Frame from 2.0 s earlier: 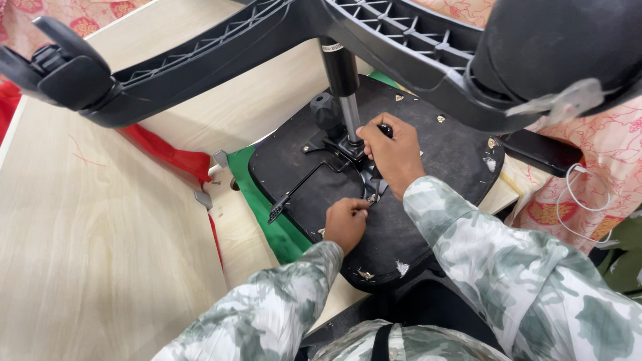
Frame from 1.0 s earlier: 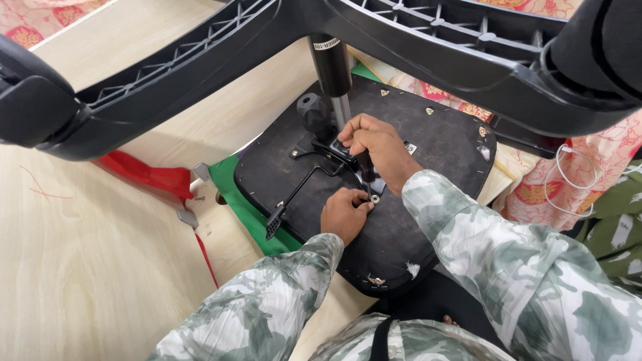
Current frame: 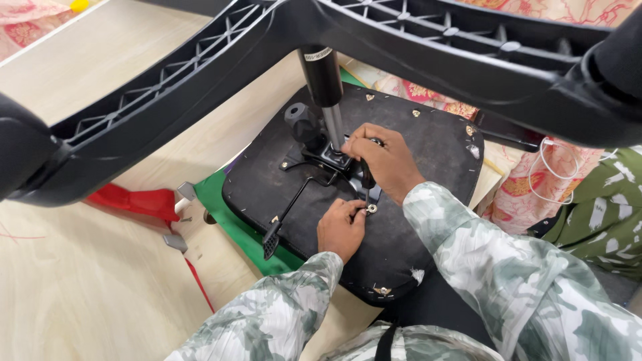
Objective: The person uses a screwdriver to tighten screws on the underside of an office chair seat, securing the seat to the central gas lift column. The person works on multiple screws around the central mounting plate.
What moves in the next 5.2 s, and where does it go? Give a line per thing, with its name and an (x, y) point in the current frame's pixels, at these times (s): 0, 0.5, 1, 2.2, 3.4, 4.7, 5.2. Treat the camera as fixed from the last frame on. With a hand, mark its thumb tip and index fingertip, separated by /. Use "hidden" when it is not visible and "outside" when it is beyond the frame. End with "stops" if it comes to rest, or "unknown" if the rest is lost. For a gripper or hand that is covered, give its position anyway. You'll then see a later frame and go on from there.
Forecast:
black-handled screwdriver: (368, 174) (348, 162) (371, 167) (363, 178) (368, 174) (367, 176) (377, 174)
right hand: (349, 141)/(348, 152) (322, 158)/(324, 166) (345, 136)/(352, 155) (355, 125)/(358, 154) (379, 128)/(367, 142) (366, 141)/(356, 153) (370, 137)/(365, 144)

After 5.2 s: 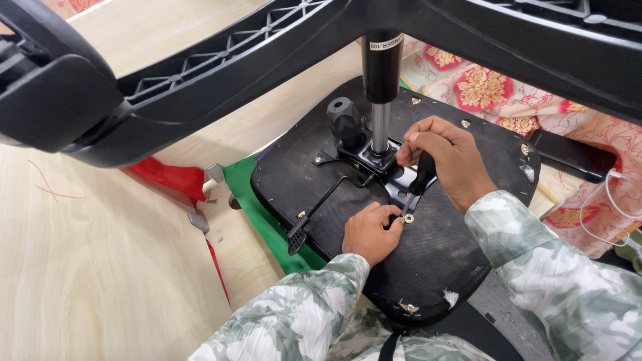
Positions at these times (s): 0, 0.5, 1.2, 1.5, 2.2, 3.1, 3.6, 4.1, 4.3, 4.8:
black-handled screwdriver: (421, 178) (394, 176) (409, 179) (408, 178) (410, 181) (404, 182) (415, 182) (404, 180) stops
right hand: (420, 136)/(412, 144) (390, 130)/(373, 149) (403, 138)/(395, 147) (417, 130)/(399, 150) (401, 146)/(401, 150) (406, 146)/(398, 155) (415, 137)/(411, 145) (407, 135)/(390, 151) (398, 150)/(405, 162) (391, 137)/(388, 162)

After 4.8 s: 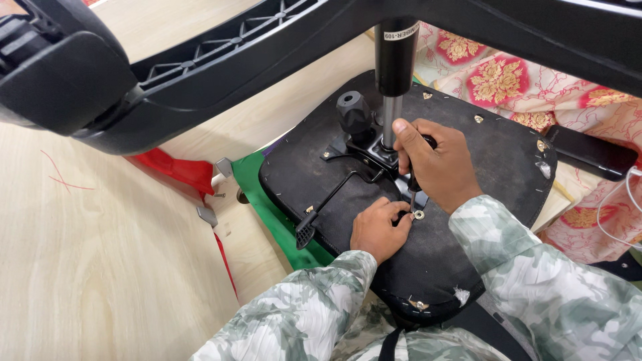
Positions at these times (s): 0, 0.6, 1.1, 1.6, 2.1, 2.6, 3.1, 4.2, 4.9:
black-handled screwdriver: (416, 175) (411, 178) (422, 178) (417, 179) (408, 180) (415, 171) (415, 180) (433, 173) (424, 174)
right hand: (402, 129)/(400, 155) (392, 142)/(403, 154) (414, 120)/(414, 156) (410, 145)/(419, 154) (394, 118)/(392, 150) (405, 137)/(402, 145) (398, 141)/(386, 144) (431, 124)/(423, 140) (407, 135)/(416, 137)

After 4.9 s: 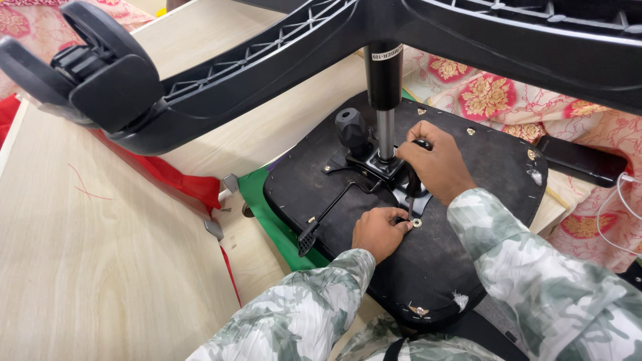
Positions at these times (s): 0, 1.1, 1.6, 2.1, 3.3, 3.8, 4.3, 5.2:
black-handled screwdriver: (414, 182) (399, 184) (406, 184) (409, 182) (400, 181) (411, 181) (406, 184) (404, 185)
left hand: (412, 224)/(407, 217) (410, 225)/(408, 217) (409, 226)/(408, 218) (402, 233)/(404, 219) stops
right hand: (397, 147)/(406, 148) (379, 149)/(386, 153) (394, 127)/(392, 157) (415, 144)/(399, 154) (386, 145)/(389, 157) (398, 127)/(393, 157) (400, 148)/(402, 159) (403, 146)/(387, 165)

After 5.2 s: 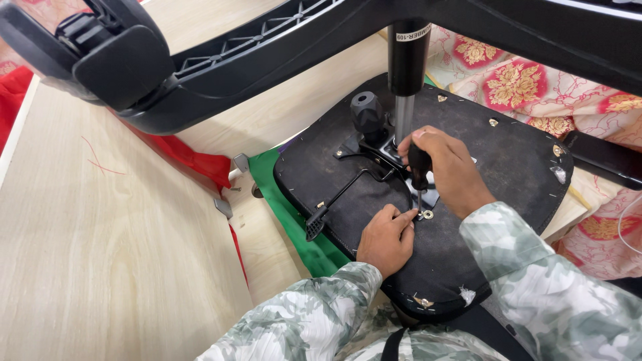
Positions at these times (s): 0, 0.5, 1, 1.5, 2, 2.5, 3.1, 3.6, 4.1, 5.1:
black-handled screwdriver: (419, 174) (427, 179) (419, 171) (429, 177) (425, 174) (449, 175) (464, 172) (445, 176) (431, 176) (427, 161)
left hand: (410, 225)/(416, 211) (410, 225)/(417, 213) (410, 224)/(417, 212) (416, 223)/(415, 211) (424, 219)/(422, 210) (420, 218)/(419, 205) (429, 227)/(424, 212) (416, 218)/(414, 211) (421, 216)/(415, 211) (418, 209)/(415, 205)
right hand: (421, 132)/(403, 152) (415, 140)/(411, 149) (426, 123)/(408, 144) (420, 139)/(429, 145) (400, 141)/(406, 159) (436, 159)/(444, 160) (453, 140)/(464, 143) (467, 125)/(445, 145) (439, 129)/(423, 153) (436, 115)/(414, 129)

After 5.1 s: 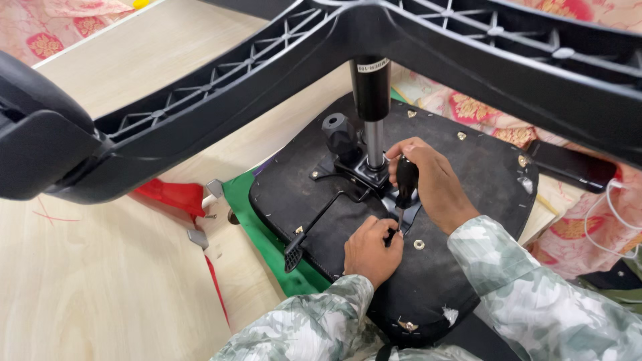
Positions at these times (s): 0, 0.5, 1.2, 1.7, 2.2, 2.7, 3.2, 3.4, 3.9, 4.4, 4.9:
black-handled screwdriver: (404, 192) (391, 195) (391, 202) (398, 194) (405, 195) (389, 198) (399, 201) (399, 201) (395, 200) (394, 191) (399, 200)
right hand: (410, 145)/(389, 158) (362, 166)/(367, 173) (386, 167)/(372, 186) (377, 166)/(385, 174) (411, 141)/(399, 174) (359, 200)/(371, 204) (390, 161)/(379, 175) (379, 154)/(382, 179) (379, 164)/(390, 172) (375, 152)/(376, 174) (386, 166)/(404, 171)

